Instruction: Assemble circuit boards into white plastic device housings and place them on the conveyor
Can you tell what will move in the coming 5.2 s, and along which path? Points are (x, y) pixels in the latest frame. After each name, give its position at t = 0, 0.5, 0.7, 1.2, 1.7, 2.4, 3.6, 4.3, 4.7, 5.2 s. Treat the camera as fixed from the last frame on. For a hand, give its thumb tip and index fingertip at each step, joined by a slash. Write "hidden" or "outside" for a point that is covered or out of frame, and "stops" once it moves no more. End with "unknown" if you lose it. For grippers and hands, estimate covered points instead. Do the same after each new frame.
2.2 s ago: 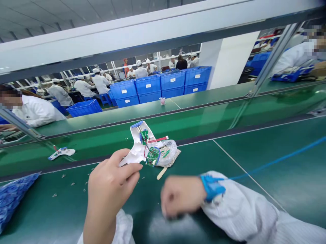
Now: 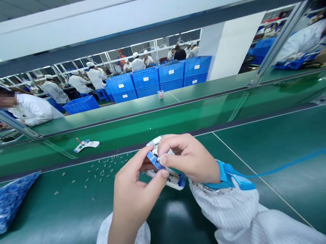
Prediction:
white device housing with circuit board: (166, 171) (155, 160) (155, 160) (150, 149) (158, 169) (165, 180) (169, 175) (176, 115) stops
white device housing with circuit board: (87, 145) (87, 145) (87, 145) (87, 145) (87, 145) (87, 145) (87, 145) hidden hidden (132, 181)
left hand: (163, 165)/(154, 146) (148, 151)/(136, 140) (148, 153)/(137, 140) (155, 154)/(144, 140) (148, 154)/(141, 137) (153, 160)/(156, 143) (162, 172)/(155, 150) (157, 180)/(158, 160) (138, 167)/(138, 153) (118, 153)/(129, 150)
right hand: (158, 156)/(163, 163) (157, 155)/(149, 152) (153, 153)/(149, 160) (158, 142)/(151, 146) (158, 152)/(165, 167) (158, 161)/(168, 174) (162, 162)/(171, 169) unknown

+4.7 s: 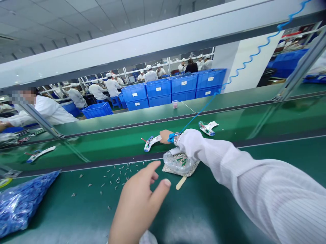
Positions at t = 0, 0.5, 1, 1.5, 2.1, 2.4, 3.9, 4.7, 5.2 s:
white device housing with circuit board: hidden (167, 193) (186, 209) (178, 191) (179, 178) (177, 170) (199, 192) (200, 194) (201, 196)
left hand: (164, 178)/(161, 163) (146, 161)/(153, 158) (173, 200)/(179, 183) (168, 172)/(162, 158) (167, 161)/(161, 153) (166, 157)/(158, 149) (181, 170)/(183, 155) (183, 175)/(183, 153) (193, 192)/(182, 169)

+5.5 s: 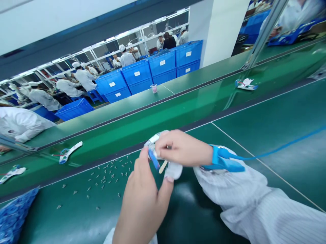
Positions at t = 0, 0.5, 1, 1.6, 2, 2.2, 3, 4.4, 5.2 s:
white device housing with circuit board: (168, 164) (172, 119) (263, 101) stops
flat wooden stick: (163, 167) (163, 167) (163, 167) (163, 167) (163, 167) (163, 167) (163, 167) (171, 167) (185, 171)
small green circuit board: hidden hidden (150, 186) (153, 185) (154, 145) (155, 140) hidden hidden hidden
left hand: (163, 174)/(146, 150) (141, 178)/(143, 171) (154, 188)/(150, 184) (155, 187)/(151, 188) (155, 148)/(152, 150) (156, 139)/(152, 139) (164, 168)/(158, 165) (171, 165)/(170, 168) (181, 163)/(184, 169)
right hand: (161, 147)/(167, 154) (176, 119)/(174, 123) (189, 186)/(191, 187) (193, 206)/(195, 208) (187, 198)/(189, 204) (186, 197)/(188, 203) (181, 194)/(186, 202) (190, 172)/(190, 176) (182, 167)/(179, 167)

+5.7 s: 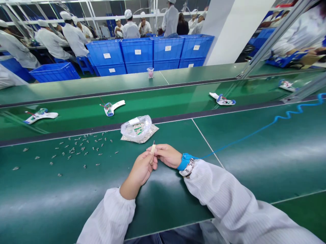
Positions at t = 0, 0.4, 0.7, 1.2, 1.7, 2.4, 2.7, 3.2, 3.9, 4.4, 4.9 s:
white device housing with circuit board: (113, 108) (113, 108) (113, 108) (113, 108) (113, 108) (113, 108) (113, 108) (141, 97) (145, 170) (124, 178) (133, 151)
flat wooden stick: (153, 152) (153, 152) (153, 152) (153, 150) (153, 151) (144, 149) (145, 149) (146, 151) (134, 151) stops
left hand: (154, 149)/(155, 158) (155, 149)/(156, 160) (155, 149)/(155, 160) (155, 149)/(155, 159) (155, 149)/(156, 159) (142, 153)/(143, 147) (144, 153)/(144, 148) (144, 156)/(146, 150) (142, 162)/(144, 151) (136, 171)/(137, 160) (132, 153)/(135, 145)
right hand: (151, 151)/(147, 151) (151, 152)/(145, 153) (151, 151)/(146, 153) (150, 150)/(147, 155) (151, 150)/(151, 158) (166, 132)/(166, 139) (165, 117)/(167, 120) (152, 105)/(153, 103) (165, 171)/(154, 197) (150, 194)/(141, 213) (139, 187)/(135, 192)

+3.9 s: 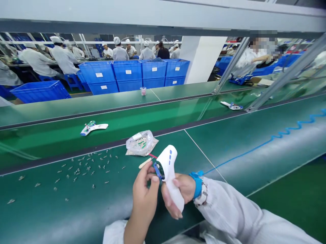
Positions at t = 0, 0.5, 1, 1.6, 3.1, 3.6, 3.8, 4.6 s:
white device housing with circuit board: (169, 173) (153, 182) (149, 158) (143, 149) (139, 147) (140, 148) (139, 145) (140, 144)
left hand: (154, 172)/(152, 162) (152, 180)/(149, 171) (144, 166)/(145, 158) (136, 154)/(137, 147) (134, 156)/(131, 147) (134, 157)/(131, 149) (133, 155)/(130, 149) (136, 157)/(136, 151)
right hand: (176, 176)/(168, 203) (167, 197)/(161, 219) (159, 193)/(152, 200) (153, 177)/(138, 189) (145, 143)/(139, 140) (141, 157)/(140, 160) (140, 153)/(141, 158) (145, 152)/(145, 161)

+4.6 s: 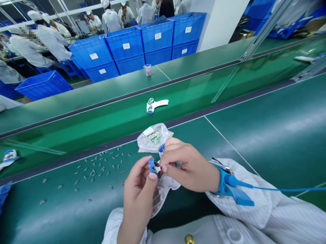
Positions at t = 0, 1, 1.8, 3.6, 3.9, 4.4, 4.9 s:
white device housing with circuit board: (164, 180) (168, 185) (167, 156) (185, 88) stops
white device housing with circuit board: (156, 105) (156, 105) (156, 105) (187, 101) (187, 145) (183, 175) (169, 165)
left hand: (153, 170)/(151, 157) (161, 178)/(158, 154) (161, 170)/(147, 149) unknown
right hand: (164, 163)/(166, 175) (167, 170)/(176, 182) (165, 139)/(166, 145) (184, 102)/(186, 102) (183, 135)/(175, 135) (178, 151)/(175, 156) (174, 174)/(163, 164)

